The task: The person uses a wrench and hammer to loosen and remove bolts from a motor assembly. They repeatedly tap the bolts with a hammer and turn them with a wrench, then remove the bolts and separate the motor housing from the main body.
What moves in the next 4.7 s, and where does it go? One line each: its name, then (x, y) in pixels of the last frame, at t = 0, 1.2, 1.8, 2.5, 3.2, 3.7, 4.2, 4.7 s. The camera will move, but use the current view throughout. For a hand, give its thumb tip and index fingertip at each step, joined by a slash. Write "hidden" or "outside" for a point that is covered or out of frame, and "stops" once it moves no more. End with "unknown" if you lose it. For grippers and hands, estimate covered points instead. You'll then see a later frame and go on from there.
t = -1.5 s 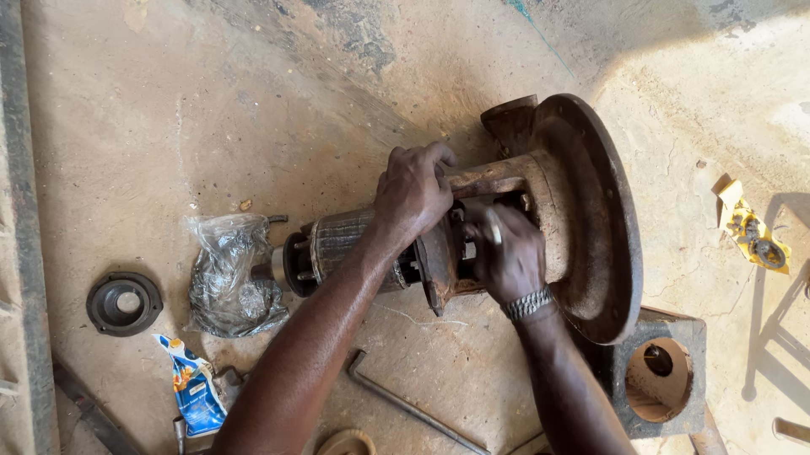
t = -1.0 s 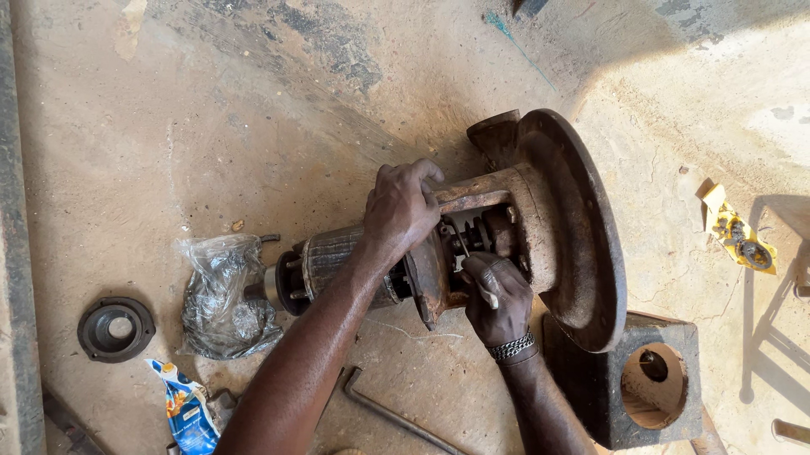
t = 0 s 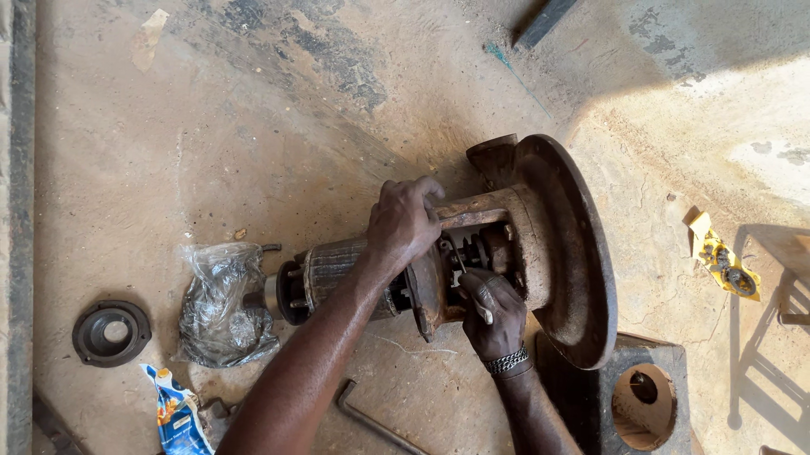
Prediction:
silver ring wrench: (470, 278) (470, 274) (474, 277) (470, 244) (472, 279) (459, 228) (468, 280) (467, 217)
left hand: (427, 216)/(436, 196) (433, 219)/(440, 196) (434, 210)/(413, 172) (428, 207)/(412, 165) stops
right hand: (465, 286)/(463, 278) (472, 271)/(463, 268) (473, 282)/(472, 276) (471, 244)/(471, 239) (472, 288)/(468, 280) (460, 230)/(460, 227) (461, 291)/(462, 285) (470, 211)/(468, 215)

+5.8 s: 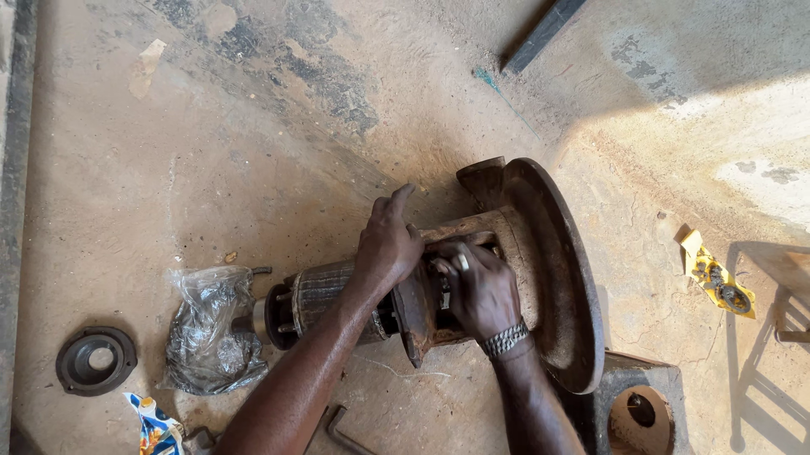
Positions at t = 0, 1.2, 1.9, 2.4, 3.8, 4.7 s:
silver ring wrench: (445, 259) (468, 281) (459, 309) (458, 304) stops
right hand: (452, 266)/(445, 255) (470, 280)/(465, 277) (461, 324)/(454, 316) (463, 320)/(452, 310) (461, 307)/(451, 300) (461, 311)/(452, 309)

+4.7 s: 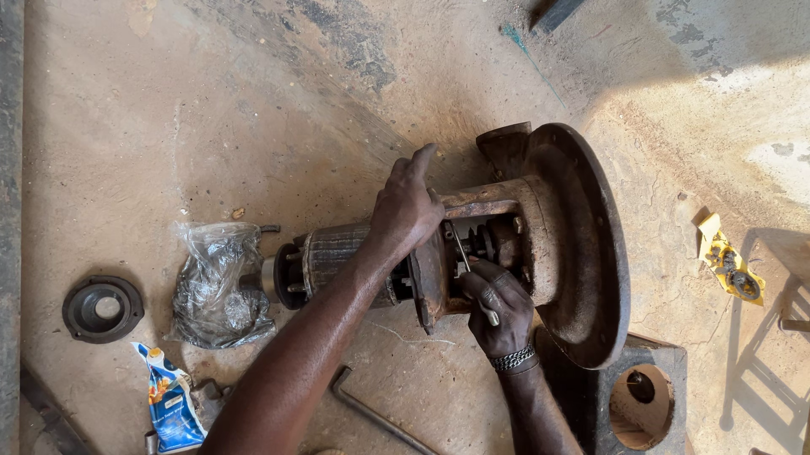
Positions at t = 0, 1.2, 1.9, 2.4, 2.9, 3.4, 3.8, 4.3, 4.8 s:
rusty motor assembly with rotor and flange: (458, 254) (458, 253) (467, 252) (466, 250) (465, 250) (463, 248) (464, 252) (443, 239) (460, 247)
silver ring wrench: (471, 272) (469, 235) (613, 202) (621, 193) (620, 195) (622, 194) (616, 200) (392, 366) (401, 365)
left hand: (429, 199)/(425, 143) (427, 197)/(424, 143) (427, 173)/(396, 141) (407, 299)/(382, 233) (397, 301)/(390, 207) (396, 291)/(387, 199) (364, 265)/(367, 215) (385, 261)/(355, 231) (420, 207)/(397, 209)
right hand: (475, 281)/(467, 278) (475, 236)/(469, 228) (587, 209)/(607, 196) (570, 208)/(619, 187) (569, 210)/(622, 179) (582, 201)/(620, 178) (573, 206)/(599, 192) (387, 375)/(387, 349) (578, 310)/(583, 301)

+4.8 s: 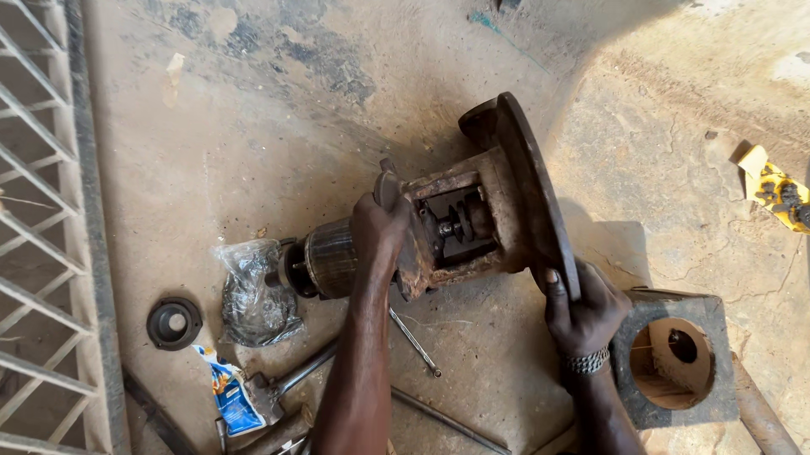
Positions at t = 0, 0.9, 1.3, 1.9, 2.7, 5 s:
rusty motor assembly with rotor and flange: (440, 227) (426, 216) (403, 192) (385, 155) (381, 108) (361, 57)
left hand: (404, 198)/(388, 205) (387, 186)/(375, 193) (368, 141)/(366, 149) (363, 209)/(353, 202) (370, 130)/(346, 129) (311, 12)/(306, 29)
right hand: (554, 267)/(562, 258) (525, 248)/(539, 247) (489, 179)/(499, 189) (457, 64)/(491, 49) (420, 5)/outside outside

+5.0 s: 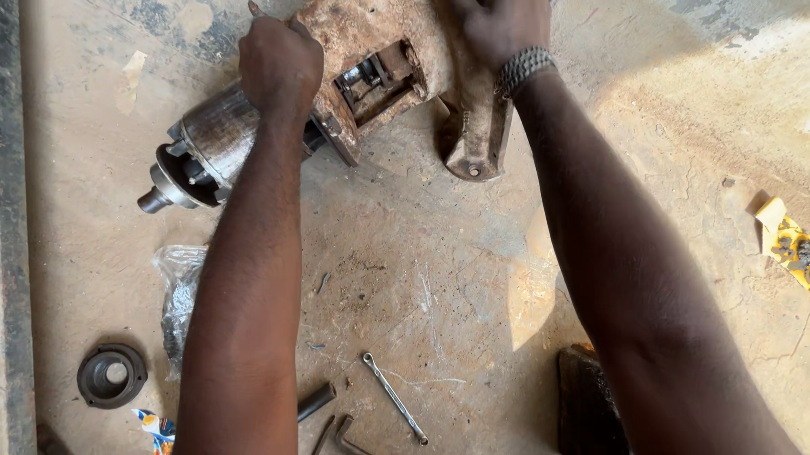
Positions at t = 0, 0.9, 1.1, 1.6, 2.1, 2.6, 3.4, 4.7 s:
rusty motor assembly with rotor and flange: (354, 76) (345, 79) (348, 90) (356, 204) (413, 256) (440, 257) (447, 257) (405, 263)
clear plastic bag of parts: (181, 303) (181, 303) (181, 303) (181, 303) (181, 303) (181, 303) (183, 388) outside
blue and white packet: (158, 432) (158, 432) (158, 432) (158, 432) (158, 432) (158, 432) outside outside
left hand: (297, 19)/(290, 37) (317, 93)/(292, 81) (322, 106)/(298, 96) (323, 218)/(308, 211) (379, 266)/(348, 261) (317, 329)/(305, 301) (235, 425)/(211, 398) (381, 288)/(359, 286)
right hand: (462, 2)/outside (438, 170)/(443, 176) (434, 195)/(443, 191) (461, 288)/(476, 283) (490, 363)/(510, 360) (503, 382)/(507, 368) (513, 387)/(526, 367) (516, 342)/(524, 340)

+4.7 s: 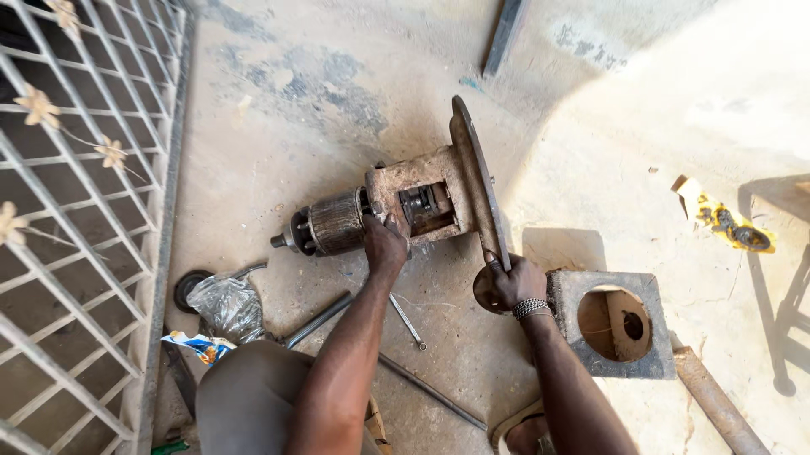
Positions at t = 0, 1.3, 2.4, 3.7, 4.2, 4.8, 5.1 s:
rusty motor assembly with rotor and flange: (408, 202) (413, 198) (425, 230) (425, 230) (429, 253) (429, 253) (427, 245)
long L-shaped steel bar: (428, 389) (428, 389) (428, 389) (412, 360) (431, 361) (419, 371) (421, 390)
left hand: (392, 216)/(378, 218) (385, 204)/(387, 208) (401, 233)/(367, 189) (409, 241)/(378, 194) (410, 280)/(396, 229) (408, 278)/(394, 225) (405, 248)/(369, 228)
right hand: (486, 259)/(496, 268) (498, 262)/(507, 257) (416, 338)/(417, 329) (420, 373)/(429, 385) (424, 368)/(432, 381) (420, 385)/(419, 367) (498, 305)/(535, 267)

